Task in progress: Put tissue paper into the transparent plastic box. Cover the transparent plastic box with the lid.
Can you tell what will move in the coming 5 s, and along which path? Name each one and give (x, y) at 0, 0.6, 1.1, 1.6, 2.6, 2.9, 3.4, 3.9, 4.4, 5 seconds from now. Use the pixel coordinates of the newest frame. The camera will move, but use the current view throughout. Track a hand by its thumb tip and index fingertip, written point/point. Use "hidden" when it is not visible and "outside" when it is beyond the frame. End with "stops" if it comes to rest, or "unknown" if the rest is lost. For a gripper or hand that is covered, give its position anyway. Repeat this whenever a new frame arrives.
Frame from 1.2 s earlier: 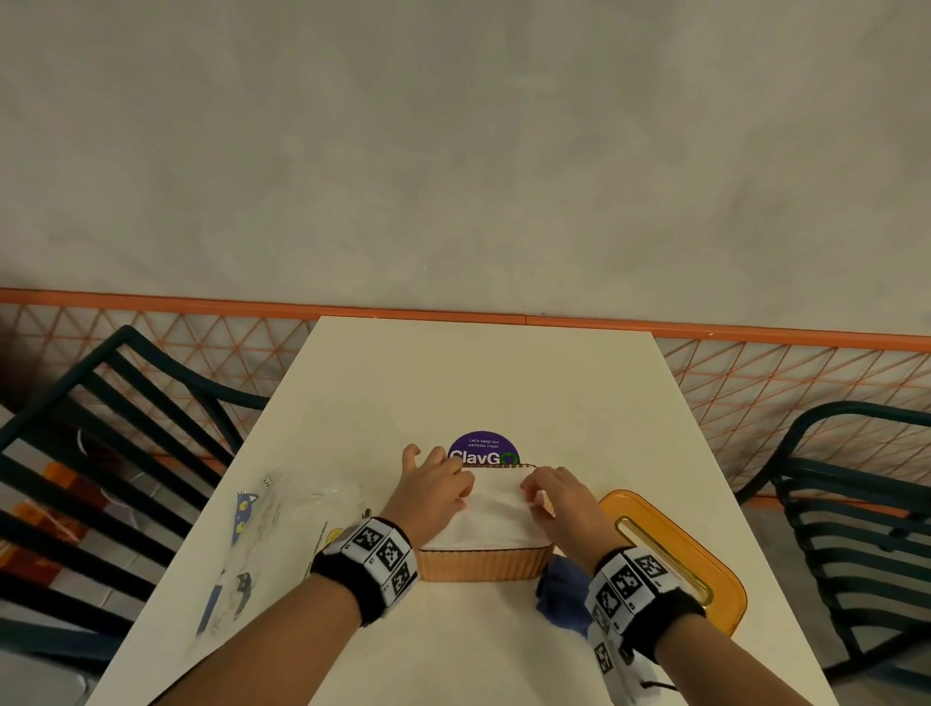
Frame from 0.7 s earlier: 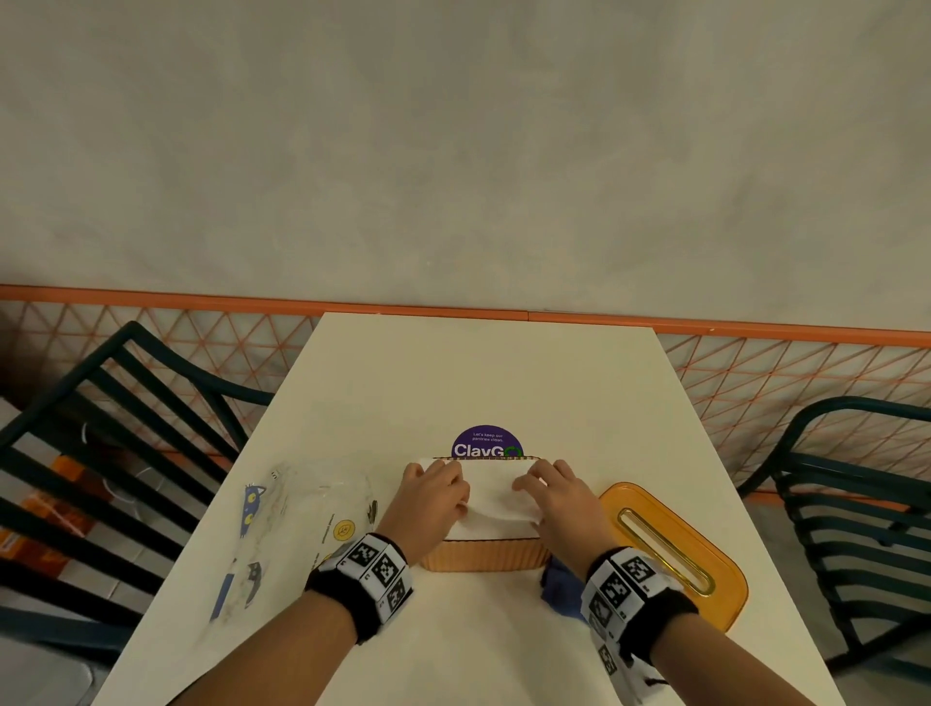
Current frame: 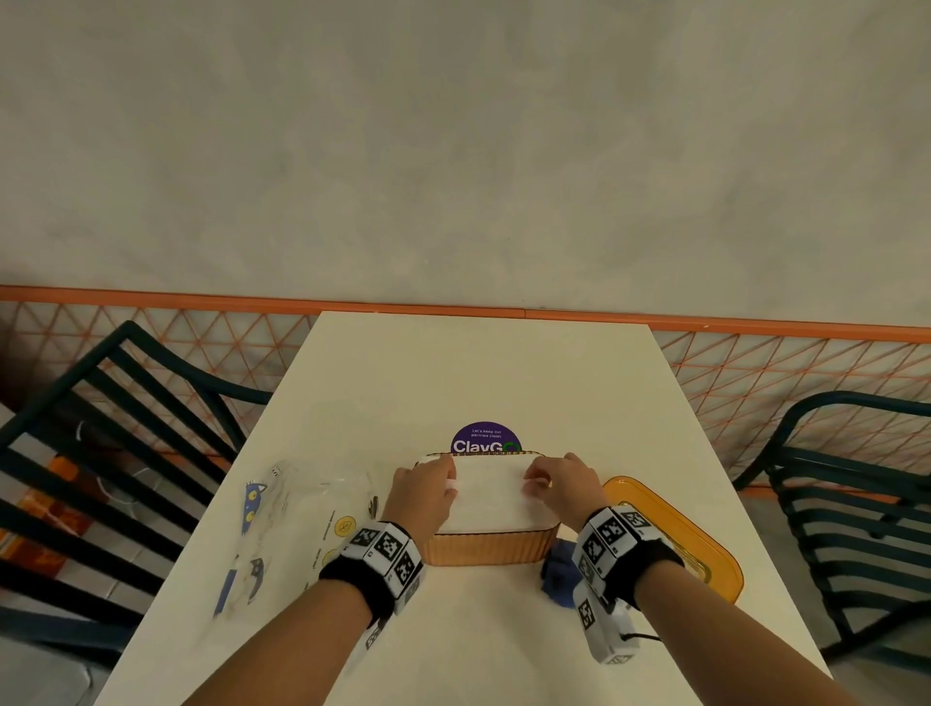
white tissue paper: (489, 492) (492, 490) (489, 490) (486, 521) (477, 488) (477, 488) (482, 490) stops
amber slotted plastic lid: (679, 542) (679, 542) (662, 533) (493, 468) (476, 488) (476, 490) (485, 492) stops
left hand: (458, 479)/(454, 472) (434, 567)/(465, 527) (437, 573)/(472, 525) (438, 576)/(472, 529) (418, 506)/(409, 473) (415, 499)/(414, 476) (486, 483)/(485, 463) (482, 482)/(475, 474) (454, 482)/(450, 476) (446, 477)/(444, 479)
right hand: (529, 478)/(524, 476) (571, 478)/(584, 453) (651, 580)/(688, 499) (528, 530)/(510, 416) (515, 541)/(488, 444) (515, 543)/(490, 446) (495, 482)/(491, 474) (512, 485)/(497, 473) (516, 477)/(518, 475) (527, 477)/(525, 474)

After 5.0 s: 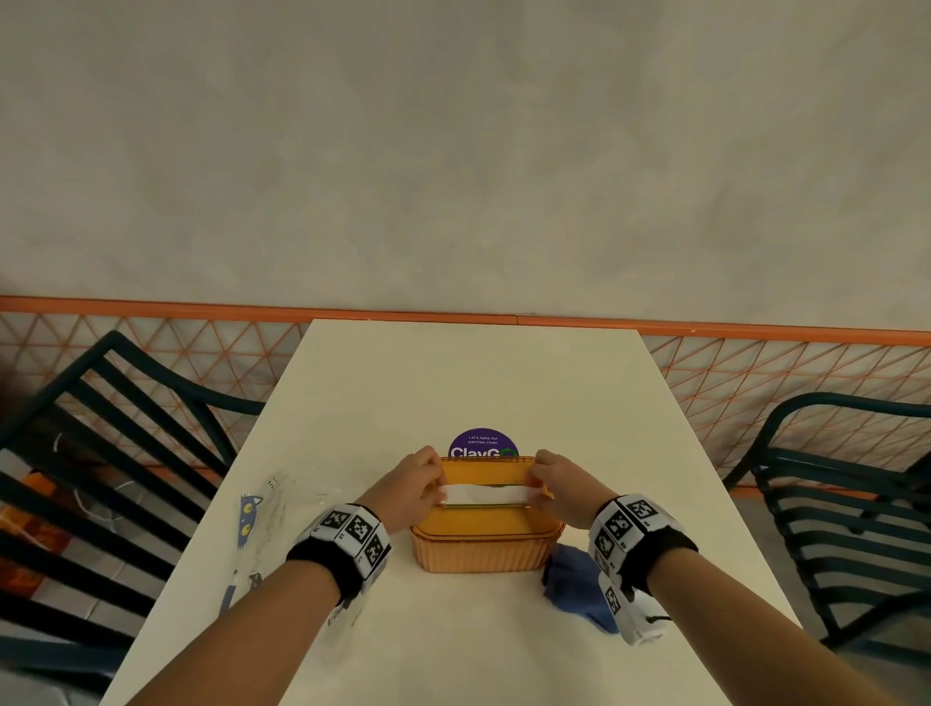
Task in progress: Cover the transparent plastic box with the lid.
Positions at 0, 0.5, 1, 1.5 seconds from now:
left hand: (447, 485)/(445, 487) (444, 488)/(442, 486) (438, 475)/(440, 474) (428, 468)/(433, 477)
right hand: (528, 483)/(525, 481) (531, 483)/(527, 474) (538, 480)/(533, 472) (545, 476)/(543, 473)

